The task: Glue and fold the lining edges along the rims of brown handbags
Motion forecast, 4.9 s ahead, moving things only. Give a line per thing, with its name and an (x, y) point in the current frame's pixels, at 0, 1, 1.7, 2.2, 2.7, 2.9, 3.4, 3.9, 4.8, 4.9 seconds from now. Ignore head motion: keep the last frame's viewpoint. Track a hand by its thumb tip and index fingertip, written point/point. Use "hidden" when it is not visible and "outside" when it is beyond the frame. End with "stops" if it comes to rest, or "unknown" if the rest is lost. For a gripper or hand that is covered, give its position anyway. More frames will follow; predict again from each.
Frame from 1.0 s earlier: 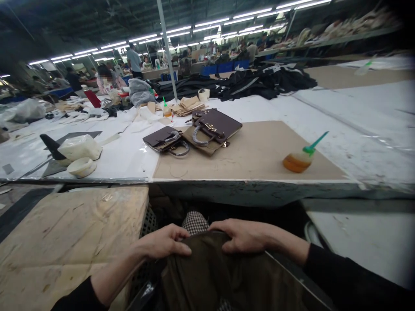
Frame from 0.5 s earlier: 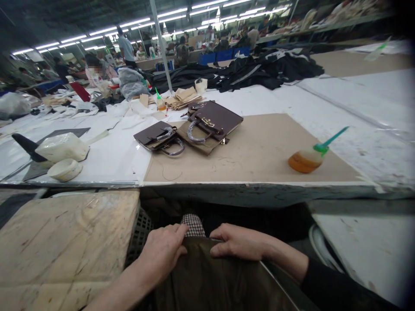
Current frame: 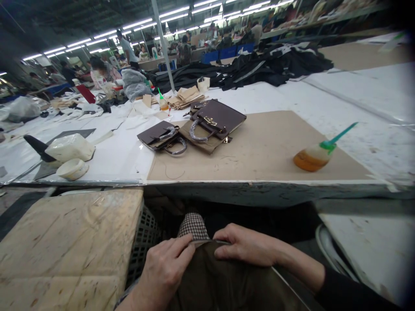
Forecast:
brown handbag with olive lining: (220, 281) (224, 292) (226, 293) (223, 294) (224, 304) (219, 302) (214, 295) (212, 296) (216, 310) (216, 310)
left hand: (187, 252)/(197, 245) (194, 252)/(190, 262) (194, 252)/(189, 261) (188, 253)/(184, 263) (194, 266)/(200, 275) (191, 272)/(195, 266) (174, 273)/(177, 272) (166, 275)/(174, 271) (168, 284)/(177, 280) (167, 282)/(174, 280)
right hand: (220, 257)/(224, 260) (220, 263)/(210, 262) (216, 255)/(220, 264) (215, 254)/(227, 266) (210, 273)/(209, 276) (200, 268)/(204, 276) (199, 262)/(203, 269) (200, 262)/(203, 270) (202, 269)/(205, 276) (201, 267)/(205, 274)

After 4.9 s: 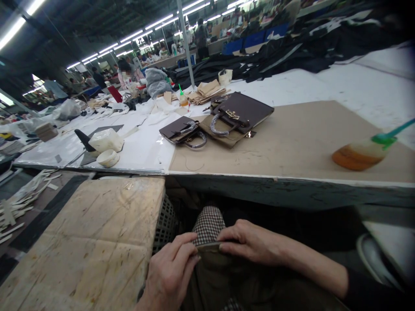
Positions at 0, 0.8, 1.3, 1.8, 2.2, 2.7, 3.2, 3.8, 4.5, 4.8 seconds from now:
brown handbag with olive lining: (237, 285) (238, 280) (235, 280) (236, 276) (236, 277) (245, 282) (240, 291) (246, 293) (264, 287) (259, 287)
left hand: (191, 255)/(197, 255) (192, 249)/(203, 246) (197, 251)/(197, 259) (196, 243)/(196, 251) (198, 240)/(190, 239) (204, 257)/(208, 262) (202, 277)/(199, 263) (198, 260)/(201, 269) (208, 261)/(211, 272) (207, 260)/(206, 259)
right hand: (223, 249)/(225, 256) (223, 244)/(230, 254) (221, 242)/(226, 251) (223, 241)/(232, 251) (224, 242)/(232, 252) (227, 245)/(227, 255) (202, 260)/(203, 264) (210, 260)/(211, 266) (249, 246)/(237, 249) (276, 260)/(243, 239)

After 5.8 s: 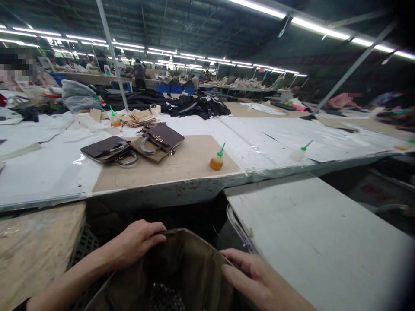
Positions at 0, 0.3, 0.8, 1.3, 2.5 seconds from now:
brown handbag with olive lining: (175, 275) (172, 273) (171, 266) (173, 270) (162, 284)
left hand: (166, 235)/(165, 244) (150, 241)/(151, 251) (198, 244)/(196, 244) (196, 250)/(189, 248) (159, 242)/(157, 247)
right hand: (218, 271)/(205, 262) (208, 256)/(200, 259) (197, 253)/(201, 266) (198, 259)/(195, 267) (204, 252)/(192, 242)

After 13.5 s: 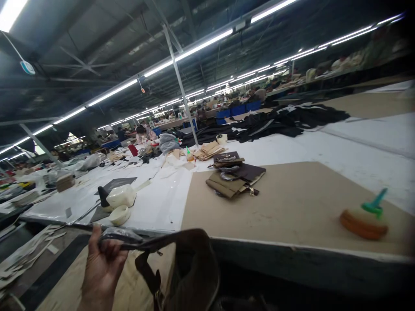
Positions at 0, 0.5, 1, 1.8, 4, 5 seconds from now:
dark brown handbag with wrapped handles: (182, 270) (156, 298) outside hidden outside outside
left hand: (102, 225)/(101, 250) (52, 261)/(51, 290) (34, 306)/outside unknown

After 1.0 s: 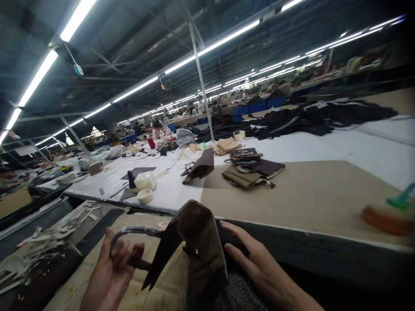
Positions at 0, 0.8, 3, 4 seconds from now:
dark brown handbag with wrapped handles: (191, 251) outside outside outside
left hand: (115, 230)/(113, 254) outside (228, 292)/(233, 284) outside
right hand: (230, 244)/(223, 224) (297, 298)/(290, 288) outside outside

